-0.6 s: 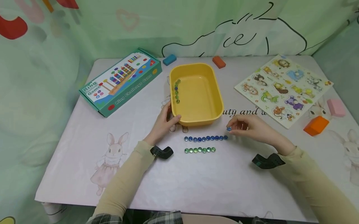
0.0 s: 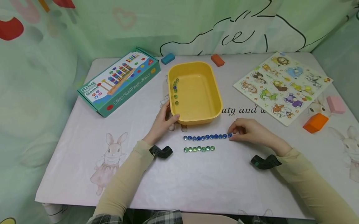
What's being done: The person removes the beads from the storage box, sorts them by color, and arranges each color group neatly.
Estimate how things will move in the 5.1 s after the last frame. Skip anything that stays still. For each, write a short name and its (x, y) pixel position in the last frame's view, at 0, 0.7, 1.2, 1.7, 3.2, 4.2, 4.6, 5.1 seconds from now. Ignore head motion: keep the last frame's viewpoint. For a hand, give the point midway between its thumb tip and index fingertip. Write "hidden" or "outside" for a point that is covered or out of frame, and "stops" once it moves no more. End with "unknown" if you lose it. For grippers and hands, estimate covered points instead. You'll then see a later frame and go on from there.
green glass bead: (177, 103) (177, 103) (177, 103) (177, 103) (182, 103) (221, 142) (219, 147) (217, 147)
right hand: (237, 136) (237, 131) (216, 113) (192, 96) (192, 103) (229, 143) (227, 148) (225, 148)

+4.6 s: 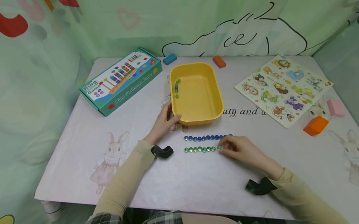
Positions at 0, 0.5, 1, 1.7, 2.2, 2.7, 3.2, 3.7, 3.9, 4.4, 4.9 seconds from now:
green glass bead: (177, 96) (177, 96) (177, 96) (177, 96) (177, 96) (177, 96) (178, 98) (182, 100) (187, 104) (206, 121) (221, 145)
right hand: (227, 149) (226, 149) (228, 140) (205, 110) (191, 97) (186, 97) (186, 100) (190, 100) (196, 105) (214, 123) (230, 146)

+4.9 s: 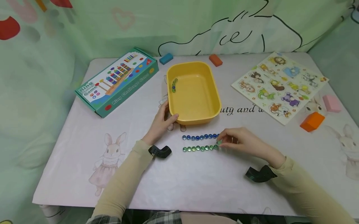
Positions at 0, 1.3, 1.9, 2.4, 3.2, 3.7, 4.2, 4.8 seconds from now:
green glass bead: (174, 91) (174, 91) (174, 91) (174, 91) (175, 92) (180, 99) (199, 110) (223, 138)
right hand: (227, 144) (222, 132) (192, 101) (186, 92) (184, 97) (190, 99) (208, 111) (232, 139)

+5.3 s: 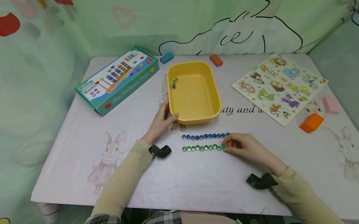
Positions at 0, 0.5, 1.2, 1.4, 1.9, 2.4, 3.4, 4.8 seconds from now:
blue glass bead: (174, 86) (174, 86) (174, 86) (174, 86) (174, 86) (174, 86) (174, 88) (231, 125)
right hand: (232, 148) (231, 146) (212, 126) (205, 114) (191, 94) (185, 88) (184, 94) (239, 125)

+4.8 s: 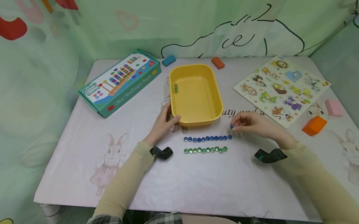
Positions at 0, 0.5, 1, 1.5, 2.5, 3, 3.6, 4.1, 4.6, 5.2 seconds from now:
blue glass bead: (232, 127) (235, 136) stops
green glass bead: (176, 85) (176, 85) (176, 85) (176, 85) (176, 85) (175, 86) (176, 86) (191, 97) (213, 114) (231, 145)
right hand: (241, 127) (242, 137) (241, 137) (238, 117) (189, 93) (184, 91) (186, 95) (201, 98) (223, 114) (238, 145)

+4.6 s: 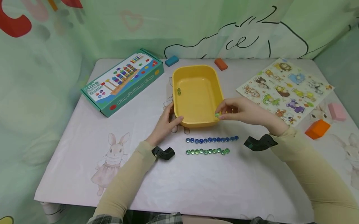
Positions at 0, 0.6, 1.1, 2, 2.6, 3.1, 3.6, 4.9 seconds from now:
green glass bead: (217, 115) (234, 147) (232, 150) stops
green glass bead: (179, 90) (179, 90) (179, 90) (179, 90) (179, 90) (179, 90) (178, 86) (204, 108)
right hand: (227, 116) (241, 147) (240, 150) (226, 119) (201, 100) (194, 94) (187, 90) (213, 107)

